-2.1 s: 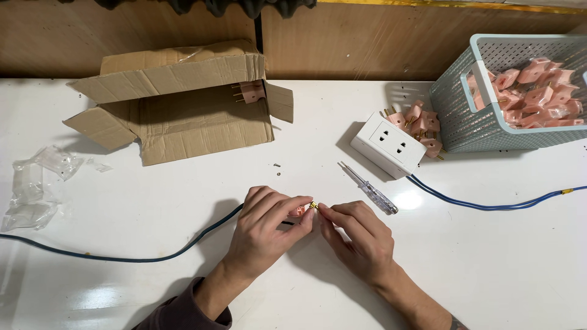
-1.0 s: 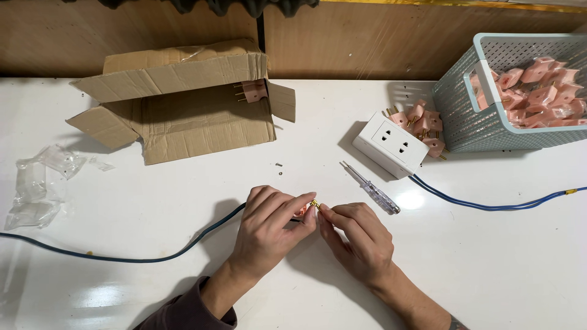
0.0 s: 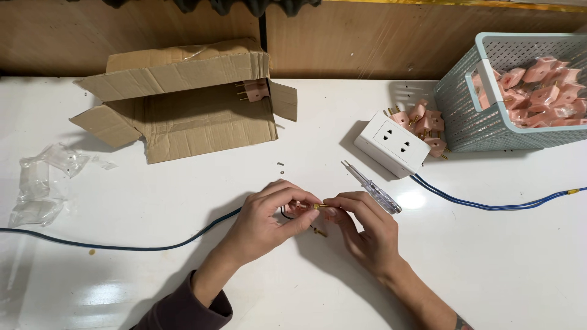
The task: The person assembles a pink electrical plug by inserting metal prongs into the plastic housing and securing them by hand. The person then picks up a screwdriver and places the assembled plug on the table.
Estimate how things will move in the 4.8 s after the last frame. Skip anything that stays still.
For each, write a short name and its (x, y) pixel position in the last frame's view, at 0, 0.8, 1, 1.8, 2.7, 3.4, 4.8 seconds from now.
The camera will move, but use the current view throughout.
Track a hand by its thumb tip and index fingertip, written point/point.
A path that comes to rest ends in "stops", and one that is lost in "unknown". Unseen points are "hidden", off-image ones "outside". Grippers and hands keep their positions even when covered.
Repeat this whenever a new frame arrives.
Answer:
brass plug prong: (320, 206) (320, 206) (320, 206) (320, 207) (321, 204) (313, 196) (312, 204)
dark blue cable: (139, 248) (138, 253) (141, 251) (147, 249) (152, 250) (137, 262) (132, 280)
left hand: (314, 214)/(315, 207) (312, 213)/(314, 206) (312, 210)/(316, 203) (307, 207)/(316, 204) (313, 206)/(320, 201) (302, 200)/(308, 193) (306, 211)/(309, 194)
right hand: (332, 207)/(329, 204) (337, 211)/(335, 205) (337, 210)/(334, 206) (334, 212)/(332, 206) (331, 210)/(327, 203) (326, 198)/(327, 174) (311, 220)/(309, 199)

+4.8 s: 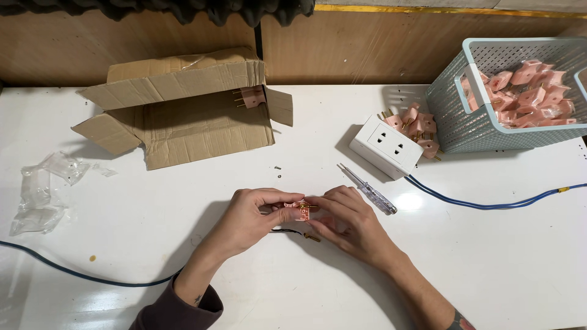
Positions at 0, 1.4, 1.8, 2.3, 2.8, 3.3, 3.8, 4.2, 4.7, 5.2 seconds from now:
pink plug housing half: (300, 211) (302, 212) (307, 212) (305, 210) (306, 211) (311, 213) stops
dark blue cable: (133, 284) (138, 279) (141, 278) (140, 277) (142, 275) (151, 272) stops
left hand: (304, 214)/(306, 197) (304, 218)/(309, 204) (307, 217)/(315, 203) (304, 213)/(314, 203) (308, 215)/(316, 203) stops
right hand: (308, 222)/(306, 202) (316, 210)/(313, 207) (320, 206)/(317, 204) (326, 210)/(319, 210) (324, 211)/(318, 210) (327, 210)/(319, 209) (325, 211)/(318, 212) (328, 212)/(320, 207) (325, 214)/(317, 217) (327, 212)/(324, 217)

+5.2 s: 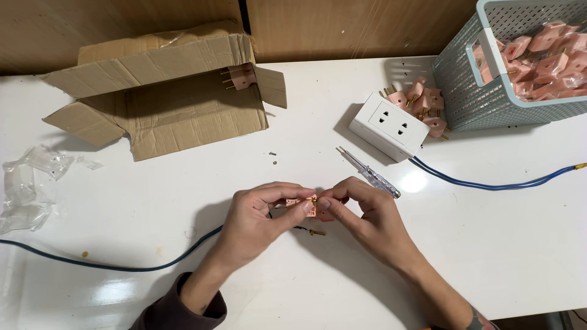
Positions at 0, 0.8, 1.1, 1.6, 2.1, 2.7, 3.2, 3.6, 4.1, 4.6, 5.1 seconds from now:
brass plug prong: (317, 233) (318, 235) (311, 229) (311, 229) (312, 229) (318, 240) (318, 239) (313, 232) (311, 225) stops
right hand: (324, 201)/(321, 207) (326, 200)/(323, 210) (326, 203)/(320, 193) (323, 205)/(326, 201) (326, 207)/(325, 203) (328, 203)/(323, 202) (326, 201)/(322, 199) (328, 203)/(324, 196) (332, 206)/(330, 204) stops

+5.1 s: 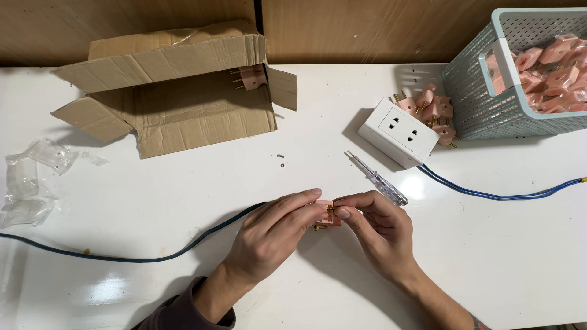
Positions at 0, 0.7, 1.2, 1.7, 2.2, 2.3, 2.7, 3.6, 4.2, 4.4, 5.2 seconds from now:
pink plug housing half: (324, 211) (324, 210) (314, 198) (307, 199) (308, 198) (309, 198) (306, 200) (303, 202) (309, 200) (308, 199) (311, 196)
brass plug prong: (333, 209) (333, 206) (323, 194) (320, 188) (331, 192) (332, 196) (327, 200) (327, 198) (332, 195) (331, 198) (330, 205)
brass plug prong: (320, 226) (319, 226) (321, 230) (308, 222) (320, 228) (322, 230) (328, 236) (327, 240) (325, 239) (324, 234) (330, 242)
dark blue cable: (142, 260) (140, 261) (139, 275) (134, 283) (136, 270) (138, 269) (142, 263) (138, 266) (140, 266) (140, 265) (144, 260)
left hand: (319, 210)/(322, 204) (313, 211)/(314, 203) (302, 197)/(309, 187) (296, 199)/(300, 194) (302, 193)/(313, 181) (304, 195)/(315, 187) (308, 198)/(317, 196) (308, 197)/(315, 193) (321, 215)/(316, 192) (317, 207)/(313, 193) (314, 207)/(316, 199)
right hand: (342, 212)/(337, 209) (346, 211)/(344, 207) (336, 197)/(330, 197) (325, 188)/(329, 188) (338, 192)/(335, 189) (340, 196)/(338, 192) (337, 201)/(334, 200) (337, 198)/(336, 198) (342, 195)/(340, 195) (341, 200)/(339, 199) (340, 209)/(339, 203)

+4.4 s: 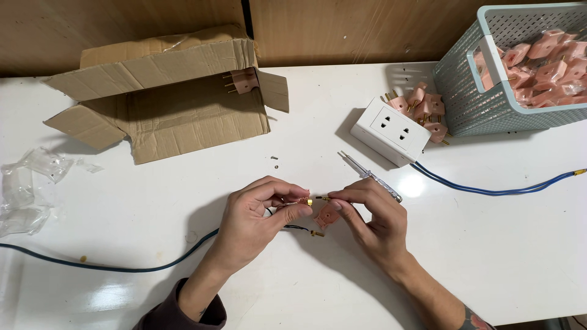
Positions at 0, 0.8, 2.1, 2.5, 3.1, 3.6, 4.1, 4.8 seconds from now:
brass plug prong: (323, 197) (322, 204) (320, 199) (317, 201) (315, 200) (316, 194) (308, 191) (310, 189)
brass plug prong: (317, 234) (324, 241) (328, 250) (326, 253) (323, 238) (322, 240) (310, 219) (308, 218)
dark blue cable: (134, 270) (138, 265) (142, 259) (141, 263) (139, 267) (138, 266) (132, 275) (133, 274)
left hand: (310, 207)/(306, 193) (307, 207)/(309, 199) (306, 203)/(314, 194) (307, 203)/(313, 192) (301, 203)/(308, 199) (303, 198)/(314, 193) (295, 193)/(300, 192) (298, 196)/(302, 193)
right hand: (333, 199)/(331, 198) (332, 208)/(331, 202) (329, 204)/(327, 203) (328, 205)/(325, 203) (325, 204)/(322, 204) (324, 194)/(321, 203) (313, 191)/(316, 189) (318, 192)/(321, 190)

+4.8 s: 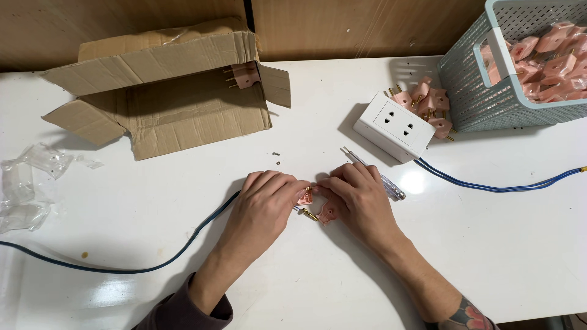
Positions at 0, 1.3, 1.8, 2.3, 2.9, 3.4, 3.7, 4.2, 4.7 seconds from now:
pink plug cover half: (327, 213) (327, 213) (325, 211) (316, 217) stops
brass plug prong: (310, 215) (310, 218) (307, 216) (303, 213) (308, 206) (308, 203) (308, 203) (309, 202) (314, 200)
left hand: (300, 193)/(305, 190) (304, 204)/(305, 192) (301, 203)/(306, 190) (283, 210)/(303, 181) (303, 213)/(307, 190) (302, 206)/(300, 193) (302, 206)/(299, 204) (303, 203)/(300, 201) (297, 202)/(296, 206)
right hand: (320, 188)/(324, 187) (317, 189)/(316, 184) (339, 199)/(333, 196) (311, 214)/(305, 204) (316, 202)/(312, 199) (314, 204)/(313, 202) (318, 207)/(316, 204) (321, 205)/(318, 202) (327, 207)/(316, 206)

